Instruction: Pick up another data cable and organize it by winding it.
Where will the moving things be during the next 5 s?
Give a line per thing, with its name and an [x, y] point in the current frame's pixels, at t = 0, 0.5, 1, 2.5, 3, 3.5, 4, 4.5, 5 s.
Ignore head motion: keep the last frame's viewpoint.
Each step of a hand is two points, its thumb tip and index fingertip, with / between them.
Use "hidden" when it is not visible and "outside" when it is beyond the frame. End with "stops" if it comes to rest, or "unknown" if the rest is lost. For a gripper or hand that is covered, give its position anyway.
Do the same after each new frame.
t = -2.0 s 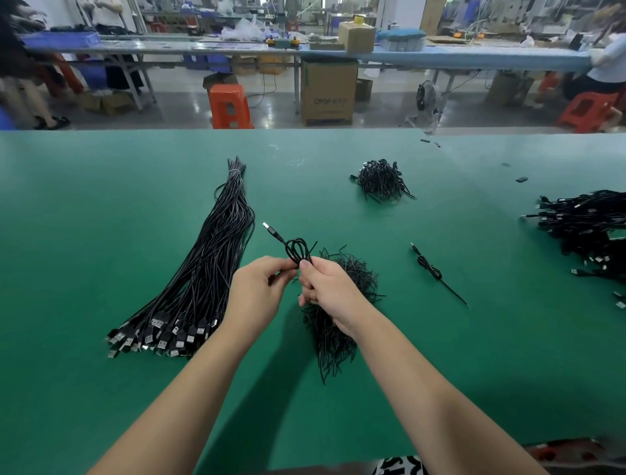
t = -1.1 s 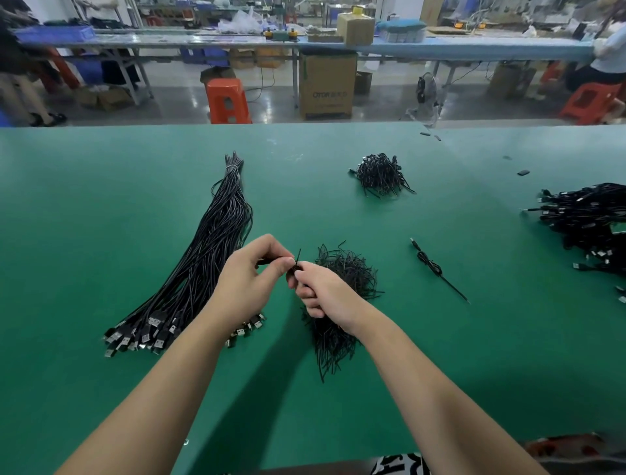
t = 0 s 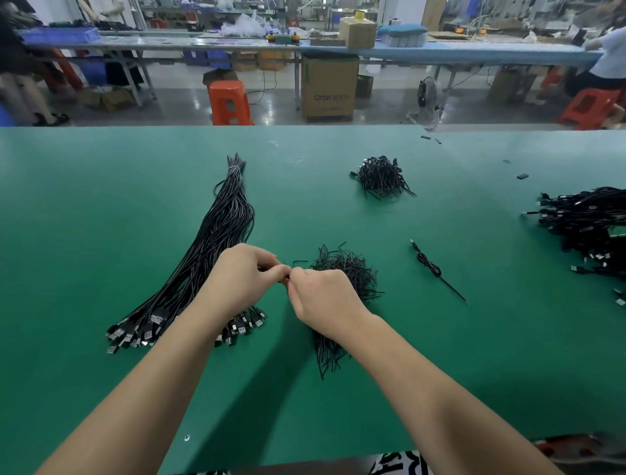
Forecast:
black USB data cable: [286, 278] [289, 280] [298, 284] [294, 263] [304, 279] [294, 258] [298, 262] [291, 255] [301, 280]
black twist tie: hidden hidden [290, 272] [282, 262] [285, 259] [288, 255] [282, 254] [276, 253] hidden
left hand: [287, 266]/[286, 276] [284, 268]/[283, 273] [289, 278]/[286, 278] [282, 268]/[282, 274] [280, 271]/[283, 273] [284, 258]/[285, 263] [284, 264]/[285, 264] [278, 260]/[282, 265] [274, 272]/[285, 272]
right hand: [292, 282]/[303, 289] [303, 308]/[305, 299] [295, 288]/[294, 286] [296, 273]/[287, 255] [295, 260]/[290, 275] [290, 257]/[289, 258] [292, 253]/[294, 251] [294, 267]/[279, 250] [292, 261]/[287, 274]

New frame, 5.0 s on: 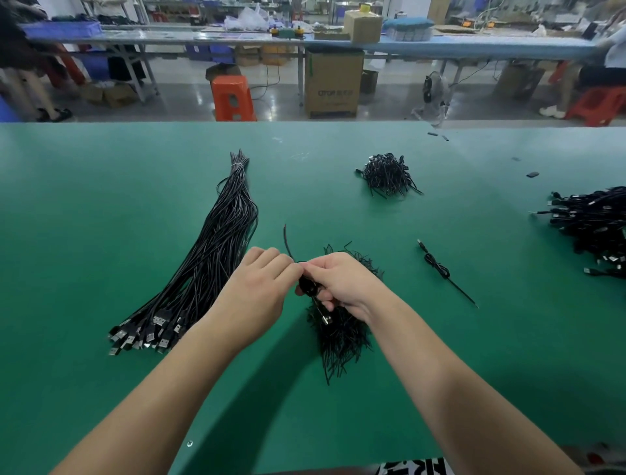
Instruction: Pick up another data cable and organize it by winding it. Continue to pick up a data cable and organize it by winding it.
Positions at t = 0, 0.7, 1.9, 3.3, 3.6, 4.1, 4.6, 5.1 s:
black USB data cable: [308, 284] [302, 276] [409, 252] [438, 259] stops
black USB data cable: hidden hidden hidden hidden hidden [255, 263] [264, 273] [309, 270]
left hand: [280, 274]/[291, 274] [282, 272]/[290, 275] [259, 291]/[247, 272] [247, 286]/[251, 278] [242, 294]/[250, 275] [242, 292]/[251, 266] [262, 285]/[265, 260] [312, 278]/[309, 293]
right hand: [298, 263]/[293, 276] [299, 268]/[294, 287] [404, 251]/[417, 260] [292, 268]/[292, 269] [278, 309]/[279, 310] [289, 313]/[284, 317] [298, 296]/[286, 297] [361, 200]/[346, 211]

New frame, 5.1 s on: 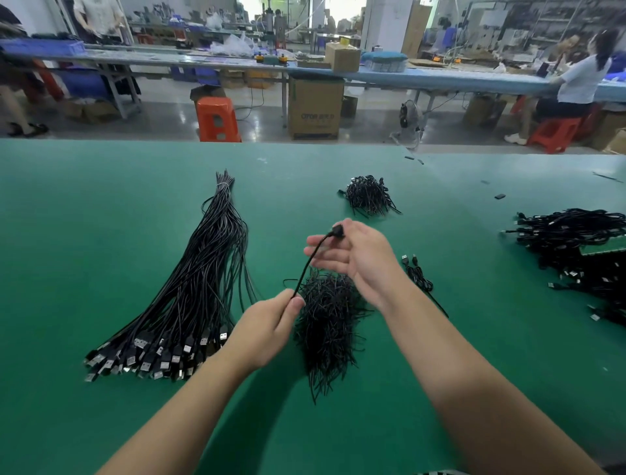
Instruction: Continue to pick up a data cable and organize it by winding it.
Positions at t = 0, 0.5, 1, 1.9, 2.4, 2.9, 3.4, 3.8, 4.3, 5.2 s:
black USB data cable: [296, 289] [273, 327] [293, 377] [268, 281] [269, 279] [277, 289] [255, 281] [269, 278] [264, 263] [280, 269]
left hand: [299, 296]/[296, 312] [284, 338]/[274, 339] [304, 277]/[322, 291] [252, 242]/[296, 248] [237, 222]/[281, 217] [269, 296]/[274, 335] [231, 240]/[266, 236] [254, 263]/[269, 295] [256, 257]/[275, 255] [277, 286]/[289, 307]
right hand: [345, 221]/[331, 232] [338, 219]/[328, 230] [300, 247]/[295, 260] [268, 286]/[280, 321] [274, 285]/[285, 308] [286, 281]/[293, 300] [262, 284]/[262, 308] [284, 267]/[286, 281] [274, 267]/[275, 285] [303, 252]/[305, 266]

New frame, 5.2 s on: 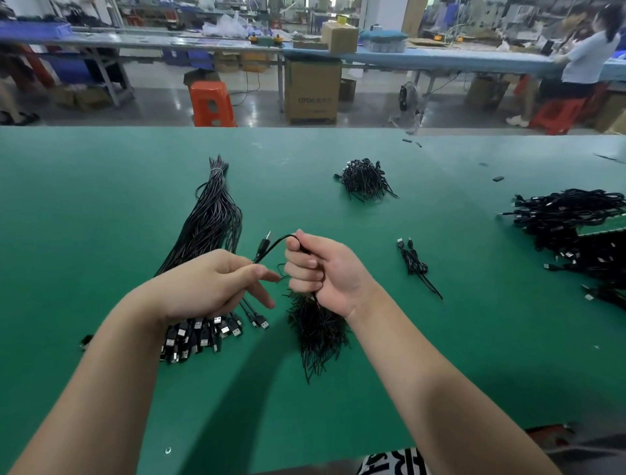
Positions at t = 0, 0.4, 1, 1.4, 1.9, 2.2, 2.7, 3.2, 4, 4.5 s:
black USB data cable: [268, 251] [261, 248] [246, 251] [263, 256] [274, 266] [278, 257] [279, 258] [284, 250] [326, 246] [321, 252]
left hand: [266, 268]/[278, 288] [245, 215]/[268, 219] [241, 203]/[269, 211] [265, 217]/[274, 239] [284, 242]/[291, 269] [269, 245]/[257, 271] [281, 241]/[274, 255] [292, 236]/[285, 251] [271, 281]/[271, 272] [256, 273]/[271, 267]
right hand: [292, 233]/[293, 247] [266, 257]/[268, 276] [272, 274]/[268, 294] [248, 280]/[250, 257] [271, 289]/[281, 277] [280, 271]/[287, 268] [276, 270]/[274, 266] [289, 255]/[287, 272] [328, 248]/[323, 268] [325, 254]/[323, 275]

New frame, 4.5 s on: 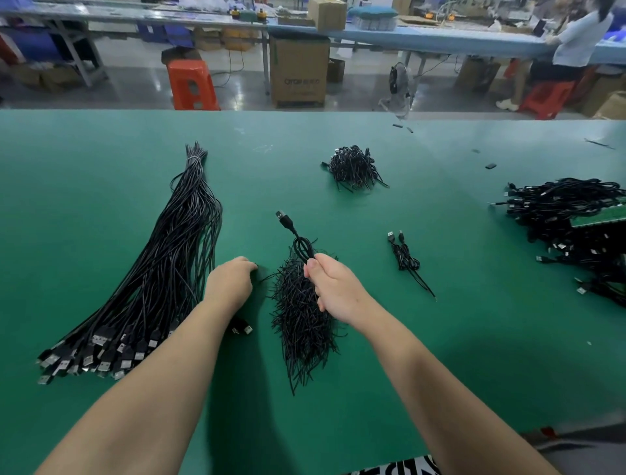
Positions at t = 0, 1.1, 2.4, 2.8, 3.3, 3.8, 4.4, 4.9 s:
black USB data cable: [305, 255] [278, 265] [281, 257] [285, 255] [282, 255] [289, 270] [289, 267] [292, 279]
black twist tie: [256, 267] [276, 267] [289, 253] [287, 250] [285, 262] [280, 267] [284, 264] [279, 271]
left hand: [237, 273]/[254, 266] [277, 255]/[285, 252] [281, 245]/[289, 246] [281, 241]/[273, 245] [279, 261]/[282, 262] [277, 267]/[274, 267] [279, 265]/[279, 262] [272, 269]/[272, 272]
right hand: [310, 257]/[307, 280] [284, 271]/[286, 287] [278, 261]/[290, 281] [286, 262]/[293, 272] [296, 276]/[295, 274] [282, 258]/[275, 275] [283, 262]/[275, 270] [292, 262]/[282, 252]

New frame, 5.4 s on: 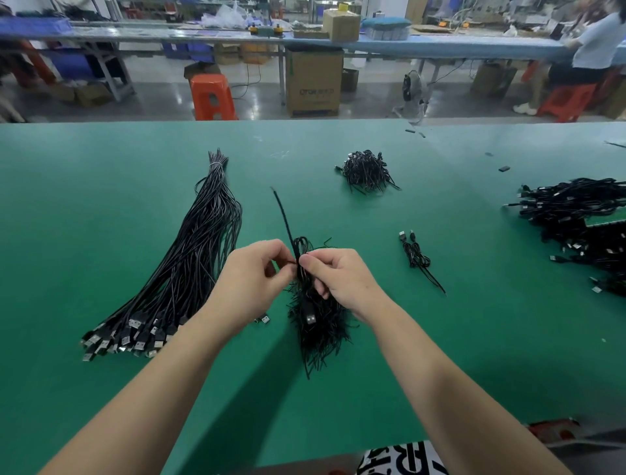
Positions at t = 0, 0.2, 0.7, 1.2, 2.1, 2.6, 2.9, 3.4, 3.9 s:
black USB data cable: [303, 266] [308, 283] [292, 266] [305, 281] [300, 270] [288, 258] [291, 265] [290, 265] [355, 258]
black twist tie: [296, 262] [293, 263] [286, 263] [287, 260] [288, 256] [280, 256] [288, 258] [284, 263] hidden
left hand: [292, 263]/[289, 269] [289, 280]/[289, 282] [284, 268]/[282, 274] [286, 279]/[289, 278] [279, 265]/[284, 263] [276, 261]/[277, 265] [274, 262]/[281, 263] [281, 264]/[268, 260] [243, 277]/[229, 260]
right hand: [299, 256]/[296, 268] [296, 264]/[294, 278] [289, 262]/[287, 261] [291, 264]/[295, 271] [288, 248]/[290, 253] [284, 263]/[280, 259] [287, 253]/[282, 273] [287, 266]/[274, 268] [346, 253]/[354, 258]

